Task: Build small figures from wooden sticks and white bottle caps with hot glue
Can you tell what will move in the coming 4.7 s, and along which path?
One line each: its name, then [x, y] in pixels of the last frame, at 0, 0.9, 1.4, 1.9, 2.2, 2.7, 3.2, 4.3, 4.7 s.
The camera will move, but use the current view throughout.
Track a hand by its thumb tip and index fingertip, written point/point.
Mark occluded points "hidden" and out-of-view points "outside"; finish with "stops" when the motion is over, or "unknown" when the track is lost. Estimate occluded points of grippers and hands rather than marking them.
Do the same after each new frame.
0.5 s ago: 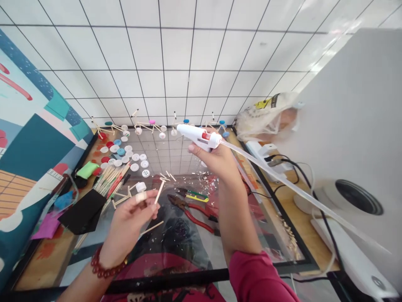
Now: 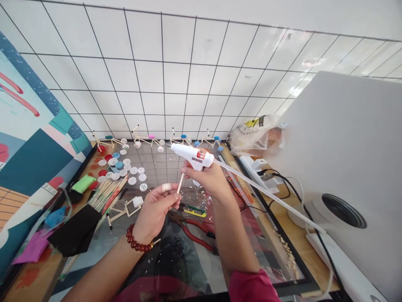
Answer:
white hot glue gun: [193, 156] [189, 164] [185, 166] [187, 165] [185, 167] [184, 167] [183, 166] [183, 167] [179, 169]
short wooden stick: [180, 184] [149, 162] [147, 162] [149, 163] [149, 165] [146, 161] [145, 161] [144, 163] [142, 164]
left hand: [182, 194]/[180, 187] [148, 169]/[150, 167] [146, 168]/[148, 166] [148, 169]/[149, 167] [148, 170]/[149, 167] [143, 166]/[146, 168] [142, 165]/[143, 179] [144, 168]/[143, 168] [139, 164]/[146, 170]
right hand: [181, 169]/[188, 155] [174, 172]/[181, 173] [171, 174]/[180, 175] [172, 173]/[179, 174] [171, 174]/[178, 174] [171, 174]/[177, 174] [170, 175]/[176, 174] [168, 175]/[176, 177] [166, 176]/[175, 179]

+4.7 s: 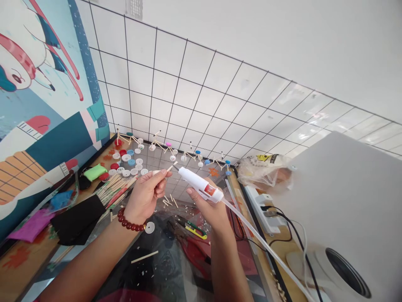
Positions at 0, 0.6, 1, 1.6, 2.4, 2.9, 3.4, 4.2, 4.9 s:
white hot glue gun: [201, 185] [207, 183] [206, 184] [206, 183] [207, 184] [208, 185] [207, 185] [204, 179] [184, 180]
short wooden stick: [169, 169] [172, 168] [172, 168] [172, 169] [172, 170] [172, 170] [172, 171] [168, 167] [150, 157]
left hand: [170, 170]/[171, 177] [170, 172]/[171, 177] [172, 174]/[167, 177] [172, 175]/[168, 177] [172, 176]/[164, 179] [172, 176]/[166, 178] [173, 177]/[165, 179] [166, 170]/[166, 175] [148, 160]/[150, 166]
right hand: [188, 188]/[194, 192] [192, 186]/[195, 187] [192, 187]/[195, 188] [191, 188]/[194, 188] [192, 187]/[197, 191] [192, 188]/[197, 191] [191, 189]/[197, 192] [191, 184]/[194, 185] [179, 187]/[183, 186]

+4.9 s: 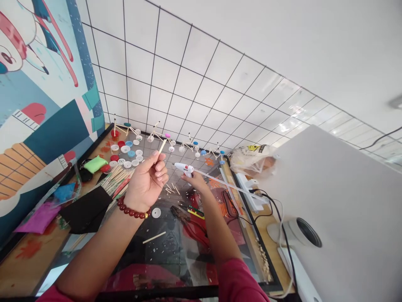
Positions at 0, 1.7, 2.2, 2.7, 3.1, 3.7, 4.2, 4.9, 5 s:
white bottle cap: [156, 213] [181, 180] [194, 171] [192, 175] [190, 176] [189, 177] stops
short wooden stick: [161, 148] [165, 156] [178, 173] [179, 176] [180, 176] [178, 178] [180, 179] [183, 181] [184, 181]
left hand: [160, 151]/[163, 157] [164, 159]/[161, 156] [178, 176]/[179, 175] [180, 178]/[181, 181] [180, 177]/[180, 180] [178, 179]/[180, 181] [179, 179]/[181, 184] [177, 180]/[176, 190] [176, 179]/[178, 189]
right hand: [181, 176]/[183, 175] [176, 186]/[178, 177] [182, 179]/[189, 167] [181, 185]/[187, 170] [180, 186]/[185, 171] [180, 186]/[184, 171] [181, 189]/[183, 173] [185, 190]/[183, 176] [185, 189]/[182, 175]

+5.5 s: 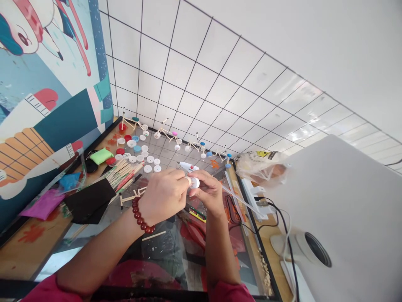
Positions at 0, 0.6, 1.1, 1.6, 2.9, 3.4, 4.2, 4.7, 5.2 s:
white bottle cap: [194, 183] [193, 169] [199, 173] [197, 175] [194, 173] stops
left hand: [184, 181]/[183, 191] [194, 171]/[194, 168] [203, 181]/[200, 162] [200, 179]/[203, 168] [196, 175]/[199, 166] [198, 180]/[198, 168] [198, 179]/[200, 169] stops
right hand: [189, 193]/[189, 177] [191, 184]/[197, 166] [195, 180]/[192, 180] [193, 180]/[188, 184] [190, 178]/[184, 178] [188, 180]/[189, 180] [194, 179]/[186, 181] stops

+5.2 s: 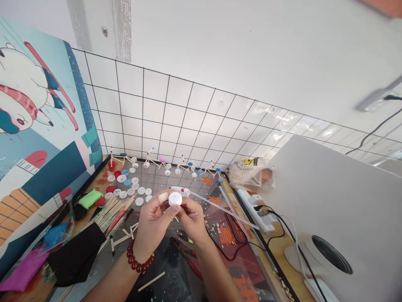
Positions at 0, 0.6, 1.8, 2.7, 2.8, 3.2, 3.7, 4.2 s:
white bottle cap: [175, 199] [178, 201] [175, 198] [185, 199] [183, 204] [167, 256] [162, 267] [165, 259]
short wooden stick: hidden hidden hidden [172, 195] [171, 198] [156, 253] [151, 266] [156, 257]
left hand: [178, 203]/[178, 194] [180, 207]/[180, 196] [177, 203]/[177, 192] [169, 209]/[165, 183] [155, 216]/[150, 191] [138, 253]/[141, 241] [143, 265]/[147, 263] [138, 287]/[138, 282]
right hand: [174, 207]/[170, 208] [176, 206]/[170, 204] [183, 198]/[180, 192] [181, 205]/[184, 194] [178, 209]/[182, 199] [164, 263]/[167, 250] [161, 274]/[158, 260] [170, 264]/[169, 248]

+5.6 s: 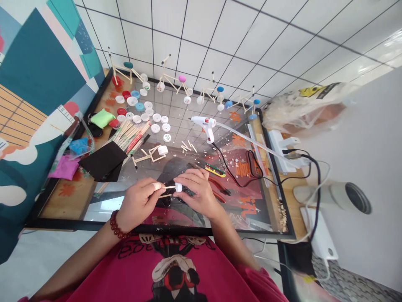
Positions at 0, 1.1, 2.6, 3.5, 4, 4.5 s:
white bottle cap: [178, 187] [196, 180] [188, 184] [183, 187] [194, 180] [193, 184]
short wooden stick: [170, 187] [158, 175] stops
short wooden stick: [165, 196] [167, 193] [159, 185] [164, 180] [187, 187] [185, 185]
left hand: [164, 189]/[167, 190] [162, 193]/[161, 198] [155, 191]/[157, 190] [161, 184]/[162, 180] [186, 189]/[184, 193] [187, 188]/[188, 193]
right hand: [173, 193]/[171, 183] [192, 190]/[194, 174] [186, 192]/[186, 182] [180, 198]/[180, 185] [196, 186]/[190, 174] [196, 187]/[191, 178]

